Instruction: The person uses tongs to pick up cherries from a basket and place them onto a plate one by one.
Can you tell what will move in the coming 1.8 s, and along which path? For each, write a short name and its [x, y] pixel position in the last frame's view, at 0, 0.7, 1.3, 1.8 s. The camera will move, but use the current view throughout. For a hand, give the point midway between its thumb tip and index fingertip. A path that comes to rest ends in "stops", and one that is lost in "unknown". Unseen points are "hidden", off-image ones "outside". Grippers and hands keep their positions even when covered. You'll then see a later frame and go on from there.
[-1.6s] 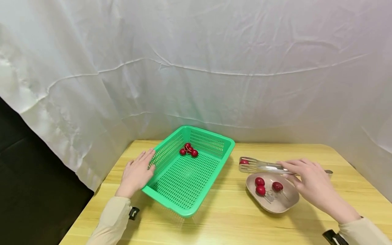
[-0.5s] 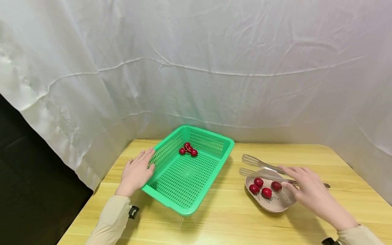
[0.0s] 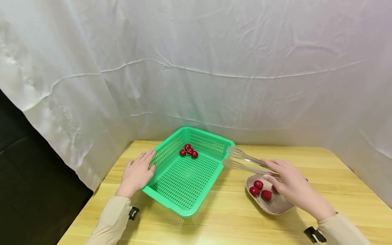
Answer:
metal tongs: [262, 167] [231, 157] [217, 151] [213, 151]
right hand: [262, 169] [231, 157] [219, 150] [214, 149]

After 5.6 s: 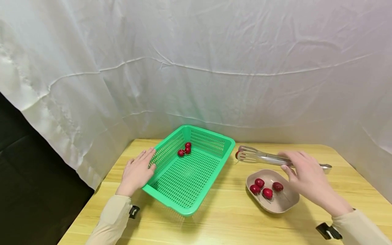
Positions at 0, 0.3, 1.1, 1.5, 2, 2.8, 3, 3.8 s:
metal tongs: [278, 160] [290, 169] [304, 180] [295, 178] [277, 168] [245, 150] [236, 149] [217, 148]
red cherry: [239, 155] [250, 162] [268, 178] [267, 179] [267, 179] hidden hidden hidden
right hand: [280, 161] [292, 169] [303, 182] [294, 178] [277, 169] [245, 152] [236, 150] [218, 146]

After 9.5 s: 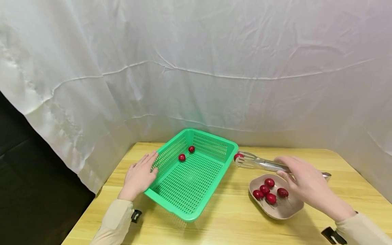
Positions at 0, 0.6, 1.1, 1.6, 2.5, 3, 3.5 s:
metal tongs: [277, 167] [309, 184] [313, 186] [284, 172] [235, 154] [222, 150] hidden
red cherry: [238, 158] [266, 174] [274, 191] [274, 191] hidden hidden hidden
right hand: [275, 168] [306, 184] [308, 187] [282, 172] [235, 155] [222, 150] unknown

